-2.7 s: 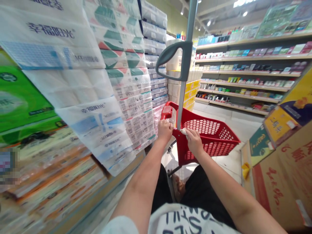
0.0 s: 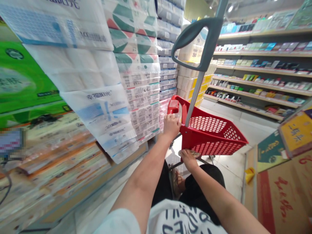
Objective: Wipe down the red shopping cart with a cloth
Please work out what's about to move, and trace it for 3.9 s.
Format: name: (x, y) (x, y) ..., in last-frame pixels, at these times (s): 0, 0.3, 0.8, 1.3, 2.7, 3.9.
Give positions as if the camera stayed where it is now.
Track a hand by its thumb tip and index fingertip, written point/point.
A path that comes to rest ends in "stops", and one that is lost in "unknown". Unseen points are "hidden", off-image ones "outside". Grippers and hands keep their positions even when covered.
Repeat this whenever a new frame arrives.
red shopping cart: (206, 131) (205, 131) (208, 132) (211, 136) (213, 139) (213, 140)
pale patterned cloth: (187, 153) (187, 156) (185, 146) (181, 151) (179, 147) (183, 144)
left hand: (179, 120)/(179, 123) (184, 126)/(185, 123) (192, 121)/(185, 124) (189, 122)/(184, 126) (190, 123)/(184, 126) (186, 121)/(186, 125)
right hand: (184, 156)/(179, 154) (188, 155)/(185, 156) (186, 145)/(181, 142) (183, 152)/(176, 147) (184, 153)/(179, 147) (188, 143)/(183, 137)

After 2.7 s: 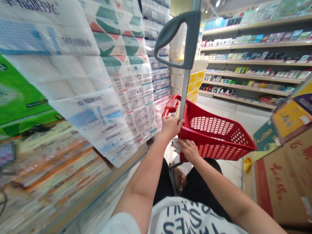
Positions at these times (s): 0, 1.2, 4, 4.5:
pale patterned cloth: (176, 145) (179, 141) (186, 113) (175, 121)
left hand: (183, 120)/(179, 124) (180, 118)/(181, 122) (184, 106)/(184, 106) (173, 120)/(176, 116)
right hand: (181, 150)/(176, 145) (184, 140)/(179, 135) (184, 134)/(188, 133) (184, 133)/(187, 132)

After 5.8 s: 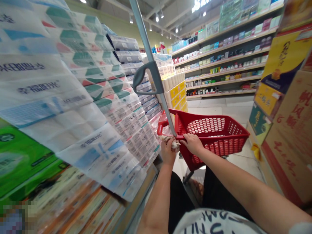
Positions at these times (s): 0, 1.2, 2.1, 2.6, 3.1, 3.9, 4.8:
pale patterned cloth: (172, 143) (180, 155) (168, 129) (171, 123) (170, 124) (173, 138) (177, 127)
left hand: (174, 147)/(175, 141) (178, 156)/(183, 152) (165, 128)/(164, 123) (169, 120)/(167, 117) (169, 122)/(168, 119) (173, 138)/(172, 134) (168, 133)/(170, 133)
right hand: (181, 140)/(184, 139) (182, 140)/(185, 139) (181, 141)/(184, 139) (182, 141)/(184, 139) (182, 140)/(184, 139) (179, 144)/(176, 137) (180, 127)/(175, 119)

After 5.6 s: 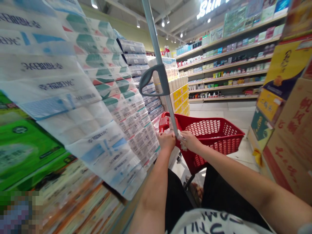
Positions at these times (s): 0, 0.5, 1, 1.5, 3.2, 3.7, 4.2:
pale patterned cloth: (182, 140) (182, 136) (188, 152) (186, 153) (187, 158) (187, 158) (183, 150)
left hand: (173, 134)/(173, 137) (173, 133)/(173, 136) (173, 132)/(173, 136) (173, 133)/(173, 136) (175, 187)/(176, 188) (147, 196)/(148, 201) (146, 175)/(144, 177)
right hand: (179, 136)/(177, 137) (184, 142)/(179, 137) (190, 155)/(183, 153) (188, 157)/(183, 155) (190, 161)/(186, 159) (190, 160)/(185, 158) (187, 154)/(181, 152)

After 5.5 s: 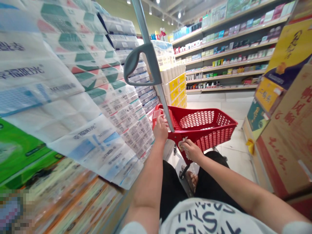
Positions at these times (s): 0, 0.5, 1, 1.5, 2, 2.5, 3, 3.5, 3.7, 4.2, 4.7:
red shopping cart: (195, 129) (194, 129) (193, 132) (193, 131) (191, 129) (188, 130) (185, 132) (184, 131) (184, 131) (186, 131) (189, 133)
pale patterned cloth: (182, 144) (178, 126) (180, 139) (178, 132) (186, 130) (180, 144) (180, 144) (179, 146) (175, 143) (173, 145) (156, 135)
left hand: (163, 119)/(166, 117) (166, 119)/(170, 122) (163, 121)/(167, 125) (163, 121)/(167, 124) (161, 119)/(165, 123) (159, 120)/(164, 123) (158, 120)/(162, 123) (157, 120)/(162, 123) (157, 121)/(162, 124) (161, 124)/(160, 120) (155, 136)/(147, 126)
right hand: (186, 148)/(181, 145) (179, 136)/(174, 131) (180, 137)/(175, 133) (180, 134)/(175, 132) (188, 136)/(184, 132) (183, 148)/(177, 145) (185, 146)/(179, 143) (183, 147)/(176, 144) (182, 146)/(175, 142) (173, 138)/(170, 136) (154, 132)/(154, 131)

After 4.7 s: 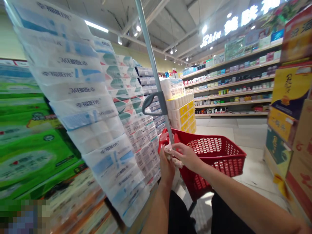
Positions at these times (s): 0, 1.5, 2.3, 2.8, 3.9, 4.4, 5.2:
red shopping cart: (202, 155) (201, 149) (196, 147) (193, 148) (193, 150) (194, 147) (198, 160)
pale patterned cloth: (172, 155) (191, 155) (185, 155) (180, 161) (185, 180) (188, 184) (181, 175)
left hand: (170, 156)/(163, 146) (184, 158)/(184, 151) (173, 141)/(171, 143) (174, 141)/(171, 141) (174, 147)/(175, 151) (176, 147)/(176, 151) (176, 152)/(177, 157)
right hand: (172, 151)/(171, 150) (196, 158)/(192, 155) (187, 161)/(180, 158) (181, 167)/(176, 165) (191, 182)/(185, 179) (192, 182)/(186, 181) (185, 169)/(180, 169)

